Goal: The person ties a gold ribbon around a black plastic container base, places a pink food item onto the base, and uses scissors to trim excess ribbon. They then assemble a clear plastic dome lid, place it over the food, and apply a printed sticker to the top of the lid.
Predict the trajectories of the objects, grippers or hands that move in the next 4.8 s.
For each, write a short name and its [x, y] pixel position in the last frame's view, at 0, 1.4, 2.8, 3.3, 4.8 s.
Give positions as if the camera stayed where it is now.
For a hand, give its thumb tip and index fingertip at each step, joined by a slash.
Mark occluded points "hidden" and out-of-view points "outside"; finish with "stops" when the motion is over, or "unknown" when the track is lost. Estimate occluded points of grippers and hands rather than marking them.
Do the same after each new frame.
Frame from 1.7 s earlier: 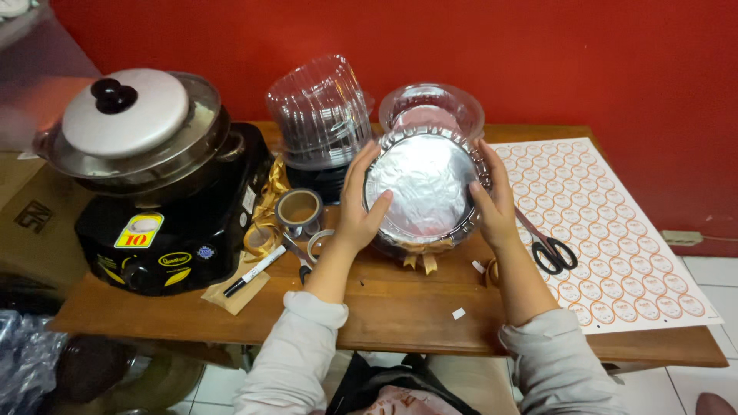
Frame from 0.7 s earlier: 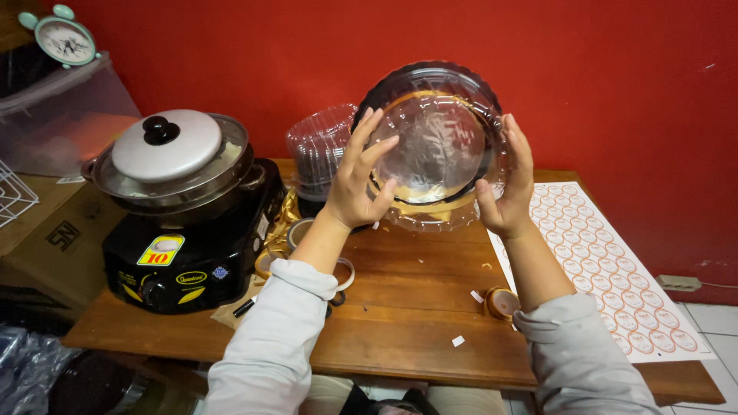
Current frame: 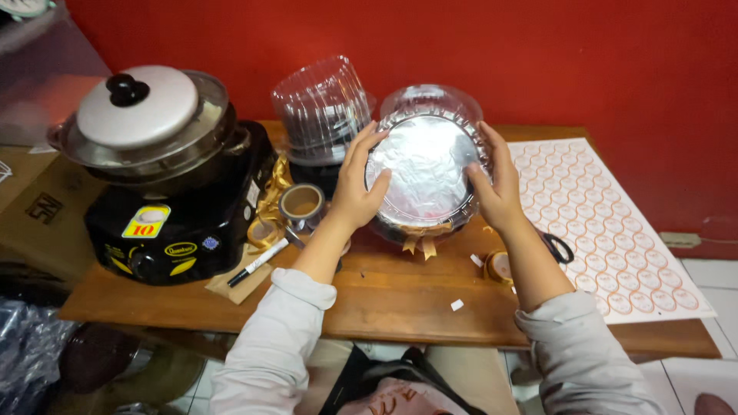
clear-domed pink cake container with gold ribbon: [426, 175] [418, 237] [430, 100] [425, 102] [421, 128]
left hand: [387, 171]/[386, 133] [379, 197]/[382, 177] [381, 84]/[352, 31] [393, 102]/[354, 36] [328, 73]/[352, 62]
right hand: [472, 165]/[485, 123] [503, 212]/[494, 194] [502, 92]/[518, 41] [489, 90]/[508, 35] [457, 155]/[494, 83]

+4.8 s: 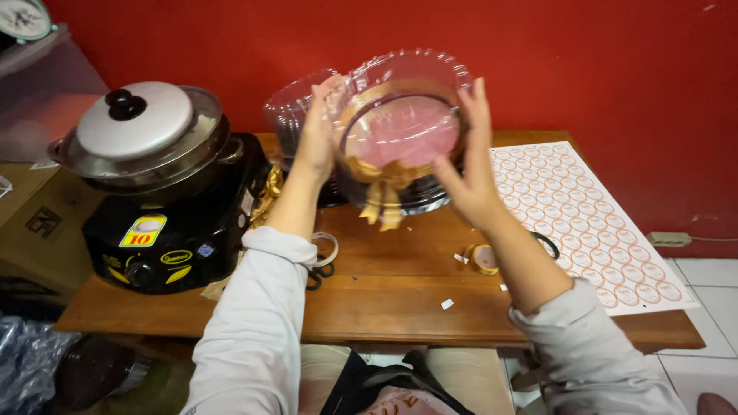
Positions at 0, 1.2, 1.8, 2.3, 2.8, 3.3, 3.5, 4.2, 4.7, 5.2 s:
clear-domed pink cake container with gold ribbon: [400, 134] [404, 132] [405, 230] stops
left hand: [313, 86]/[337, 76] [362, 157]/[339, 107] [366, 206]/[347, 192] [362, 219]/[343, 202] [394, 223]/[378, 192] [538, 300]/[532, 272] [535, 300]/[515, 278] [555, 304]/[554, 298] [544, 314]/[548, 303] [540, 307]/[546, 303]
right hand: [433, 157]/[462, 89] [461, 171]/[493, 124] [441, 197]/[451, 176] [432, 213]/[441, 188] [498, 217]/[501, 188] [560, 325]/[567, 292] [545, 337]/[554, 302] [557, 313]/[552, 302] [555, 295]/[553, 285] [555, 293]/[555, 287]

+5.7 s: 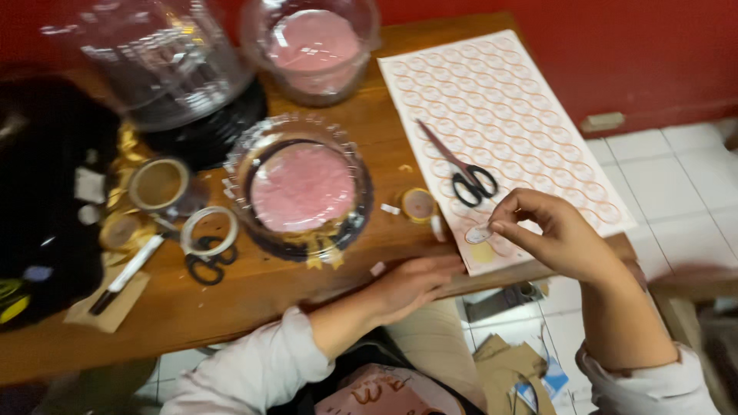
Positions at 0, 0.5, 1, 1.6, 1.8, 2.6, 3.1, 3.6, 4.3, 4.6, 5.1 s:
clear-domed pink cake container with gold ribbon: [300, 188] [300, 188] [300, 188] [300, 188] [300, 188] [300, 188] [300, 188] [300, 188] [298, 193] [273, 164] [268, 168]
round printed sticker: [479, 234] [307, 173] [294, 175] [294, 176] [288, 174] [289, 176] [288, 175] [280, 173] [285, 170] [262, 167] [248, 145]
left hand: [449, 278]/[465, 260] [221, 195]/[235, 179] [249, 185]/[256, 171] [254, 191]/[265, 173] [251, 193]/[267, 173] [250, 194]/[271, 179] [248, 195]/[270, 183] [254, 189]/[259, 169] [228, 190]/[213, 159] [180, 194]/[148, 136] [162, 175]/[135, 120]
right hand: [493, 225]/[496, 230] [308, 163]/[313, 164] [291, 161]/[297, 164] [298, 163]/[300, 166] [297, 164]/[299, 167] [302, 164]/[302, 167] [301, 162]/[307, 162] [291, 206]/[280, 171] [355, 154]/[345, 128] [364, 170]/[360, 97] [362, 148]/[347, 81]

